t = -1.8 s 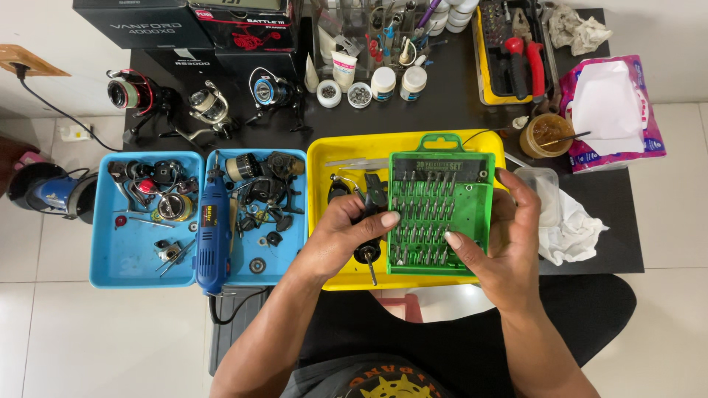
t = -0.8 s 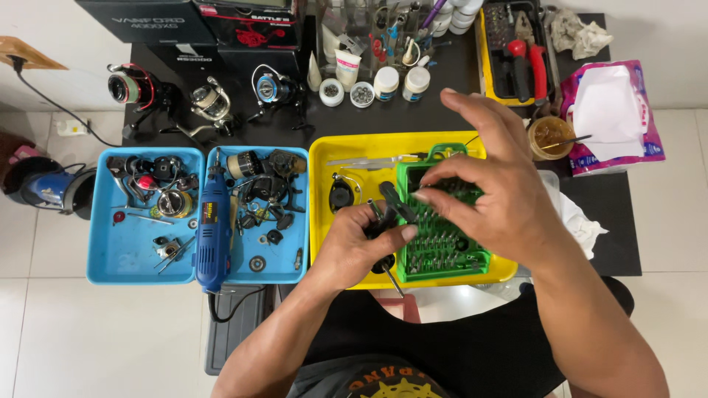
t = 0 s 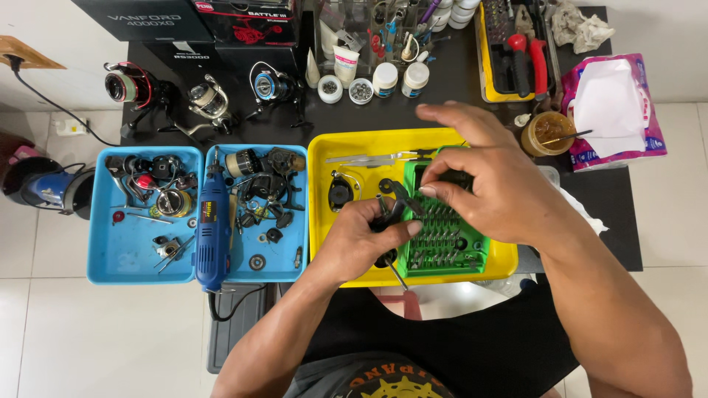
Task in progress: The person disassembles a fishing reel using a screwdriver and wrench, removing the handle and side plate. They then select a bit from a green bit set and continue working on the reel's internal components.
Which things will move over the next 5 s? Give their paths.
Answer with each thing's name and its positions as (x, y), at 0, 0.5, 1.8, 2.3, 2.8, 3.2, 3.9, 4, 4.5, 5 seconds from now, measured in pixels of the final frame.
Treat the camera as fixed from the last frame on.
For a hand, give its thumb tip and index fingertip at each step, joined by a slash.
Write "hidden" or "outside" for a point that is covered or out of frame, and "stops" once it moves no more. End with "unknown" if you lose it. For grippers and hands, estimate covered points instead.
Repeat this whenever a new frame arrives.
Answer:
small steel screwdriver bit: hidden hidden (464, 196) (473, 226) (465, 226) (464, 228) (466, 227) stops
left hand: (415, 227)/(403, 232) (416, 221)/(396, 226) (400, 218)/(401, 220) (404, 221)/(405, 223) (404, 220)/(403, 223) (405, 220)/(409, 218) (405, 220)/(407, 222) (405, 220)/(407, 222) (408, 221)/(408, 224) (407, 222)/(403, 227)
right hand: (425, 189)/(430, 190) (431, 185)/(436, 185) (461, 215)/(458, 182) (476, 245)/(469, 217) (468, 244)/(461, 218) (464, 247)/(465, 221) (466, 246)/(467, 221) (465, 247)/(466, 220) (469, 248)/(467, 221) (472, 248)/(469, 220)

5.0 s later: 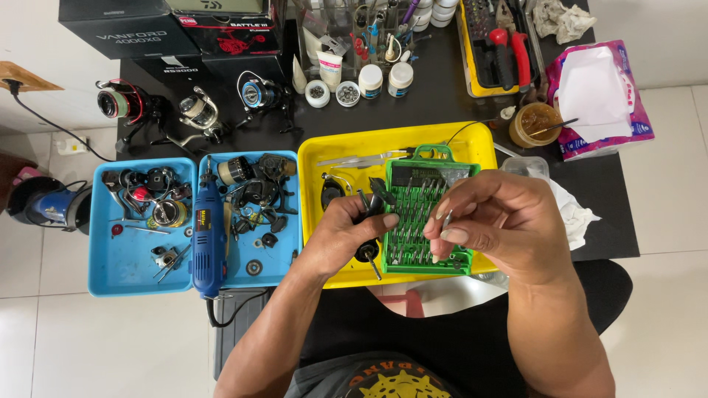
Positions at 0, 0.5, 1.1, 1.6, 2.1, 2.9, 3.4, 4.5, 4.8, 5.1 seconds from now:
small steel screwdriver bit: (447, 220) (446, 219) (447, 218) (449, 218) (456, 208) (470, 204) (465, 198) (467, 200) stops
left hand: (394, 220)/(391, 225) (394, 219)/(395, 223) (394, 220)/(392, 226) (393, 220)/(393, 225) (391, 220)/(394, 222) (390, 223)/(369, 231) (392, 227)/(383, 232) (390, 229)/(373, 235) stops
right hand: (449, 240)/(445, 214) (448, 235)/(443, 212) (452, 231)/(439, 212) (452, 231)/(439, 212) (459, 224)/(450, 203) (469, 218)/(470, 203) (460, 206)/(468, 195) (465, 208)/(472, 194) stops

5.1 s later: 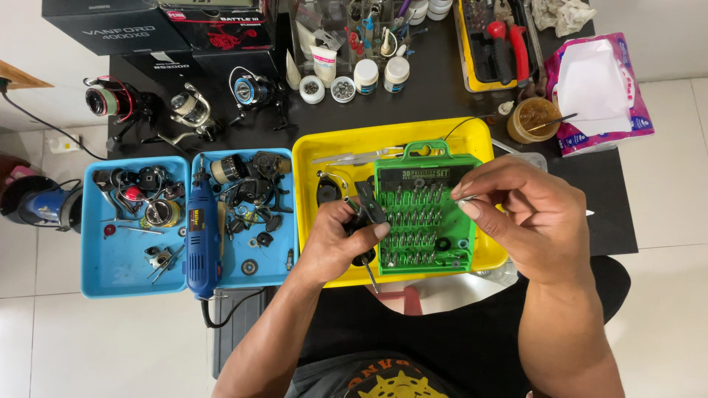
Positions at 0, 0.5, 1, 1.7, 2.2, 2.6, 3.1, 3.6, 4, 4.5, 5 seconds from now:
green screwdriver bit case: (426, 213) (424, 214) (422, 214) (411, 196) (422, 180) (421, 180) (412, 180) (410, 177) (411, 174) (412, 170) (415, 176)
black fishing reel body: (361, 224) (358, 224) (356, 226) (354, 209) (363, 201) (360, 202) (357, 200) (354, 200) (359, 192) (360, 195) (360, 206)
small steel screwdriver bit: (468, 198) (473, 197) (471, 198) (470, 191) (476, 184) (475, 191) (472, 186) hidden hidden hidden hidden
left hand: (386, 227)/(369, 233) (381, 226)/(363, 233) (384, 231)/(359, 237) (373, 206)/(355, 218) (380, 193)/(366, 204) (380, 198)/(361, 210) (371, 193)/(368, 202) (367, 198)/(364, 203) (378, 181)/(370, 197) (374, 183)/(367, 198) (381, 196)/(361, 212)
right hand: (465, 206)/(468, 194) (468, 206)/(474, 192) (468, 206)/(473, 192) (466, 201)/(470, 186) (473, 195)/(476, 181) (472, 200)/(476, 189) (481, 187)/(471, 171) (456, 194)/(452, 193) (448, 184)/(450, 203) (456, 176)/(457, 190) (417, 232)/(417, 213)

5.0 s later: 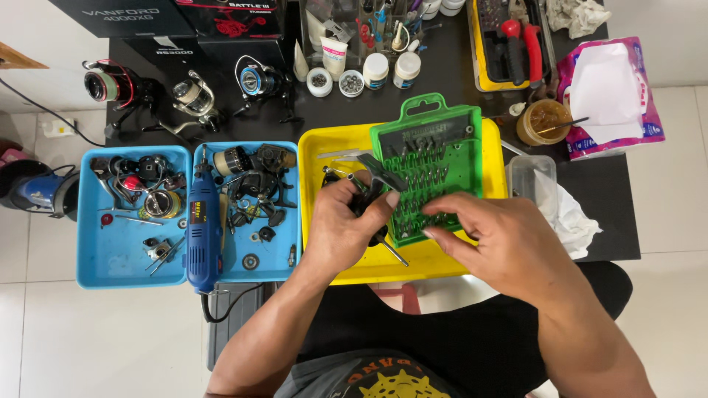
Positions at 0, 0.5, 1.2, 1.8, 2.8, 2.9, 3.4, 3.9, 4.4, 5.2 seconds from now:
green screwdriver bit case: (428, 174) (437, 182) (427, 180) (420, 178) (425, 180) (425, 180) (426, 181) (425, 181) (425, 181) (362, 156)
black fishing reel body: (371, 202) (378, 202) (371, 197) (368, 194) (372, 199) (372, 199) (372, 199) (371, 200) (372, 200) (320, 189)
small steel screwdriver bit: hidden hidden hidden (414, 225) (464, 235) (464, 235) (460, 234) (455, 233) (455, 231) hidden
left hand: (392, 193)/(371, 209) (401, 199)/(382, 208) (390, 189)/(382, 201) (384, 187)/(382, 199) (388, 191)/(382, 204) (388, 190)/(380, 205) (389, 190)/(380, 204) (387, 191)/(386, 199) (387, 191)/(380, 205) (328, 170)/(327, 183)
right hand: (428, 231)/(429, 212) (431, 229)/(431, 225) (425, 226)/(425, 219) (418, 231)/(415, 223) (456, 247)/(462, 237) (456, 248)/(462, 238) (452, 249)/(464, 239) (448, 248)/(465, 240) (447, 246)/(462, 238) (394, 205)/(403, 204)

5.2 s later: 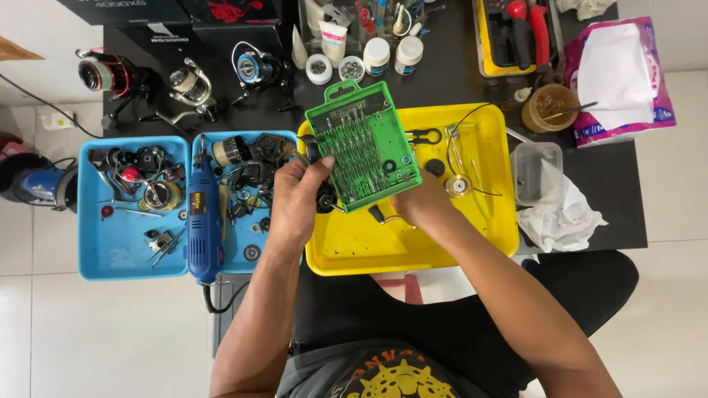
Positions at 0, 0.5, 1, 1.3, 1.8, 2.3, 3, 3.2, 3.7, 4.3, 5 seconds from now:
green screwdriver bit case: (363, 146) (372, 144) (427, 128) (473, 80) (452, 46) (447, 53) stops
black fishing reel body: (320, 180) (330, 177) (378, 157) (384, 153) (404, 138) (410, 123) (355, 161) (352, 170) (356, 189) (350, 195) (325, 190)
yellow-handled screwdriver: hidden (427, 195) hidden hidden hidden hidden (383, 173) (376, 178) (382, 196) (370, 215) (342, 219)
left hand: (328, 161)/(327, 174) (338, 157)/(337, 173) (389, 135)/(384, 159) (399, 120)/(405, 143) (414, 120)/(421, 129) (418, 113)/(421, 111) (361, 151)/(368, 142) (361, 157)/(371, 145) (369, 172)/(377, 162) (366, 181)/(375, 174) (338, 173)/(344, 166)
right hand: (395, 196)/(405, 195) (430, 153)/(420, 157) (470, 159)/(453, 162) (503, 111)/(485, 116) (476, 65)/(467, 74) (454, 79)/(453, 90) (407, 138)/(406, 126) (380, 188)/(376, 175) (389, 204)/(379, 194) (377, 218)/(370, 207) (349, 251)/(339, 249)

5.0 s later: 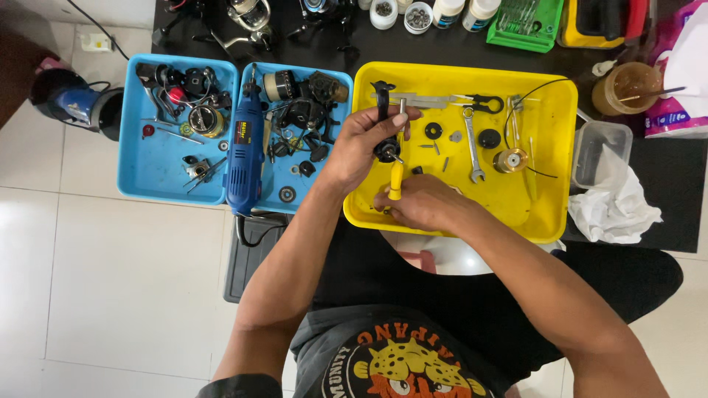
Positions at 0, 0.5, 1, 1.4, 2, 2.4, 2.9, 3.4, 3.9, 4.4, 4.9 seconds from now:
black fishing reel body: (385, 135) (385, 134) (386, 135) (371, 135) (398, 179) (405, 178) (390, 181) (391, 177) (392, 174) (395, 171) (402, 171)
yellow-handled screwdriver: (397, 168) (398, 168) (399, 168) (391, 169) (395, 220) (403, 220) (392, 221) (395, 220) (396, 218) (401, 216) (406, 216)
left hand: (403, 118)/(409, 112) (404, 118)/(412, 113) (403, 118)/(410, 114) (386, 112)/(393, 123) (432, 184)/(430, 174) (435, 176)/(432, 187) (416, 174)/(416, 186) (417, 169)/(418, 176) (419, 169)/(418, 174) (423, 165)/(422, 172) (429, 165)/(430, 170)
right hand: (391, 207)/(380, 204) (392, 206)/(384, 207) (391, 208)/(393, 209) (414, 198)/(414, 196) (448, 179)/(443, 169) (463, 164)/(461, 153) (461, 128)/(463, 129) (459, 134)/(460, 140) (465, 136)/(458, 141) (463, 143)/(459, 148) (459, 150)/(456, 145)

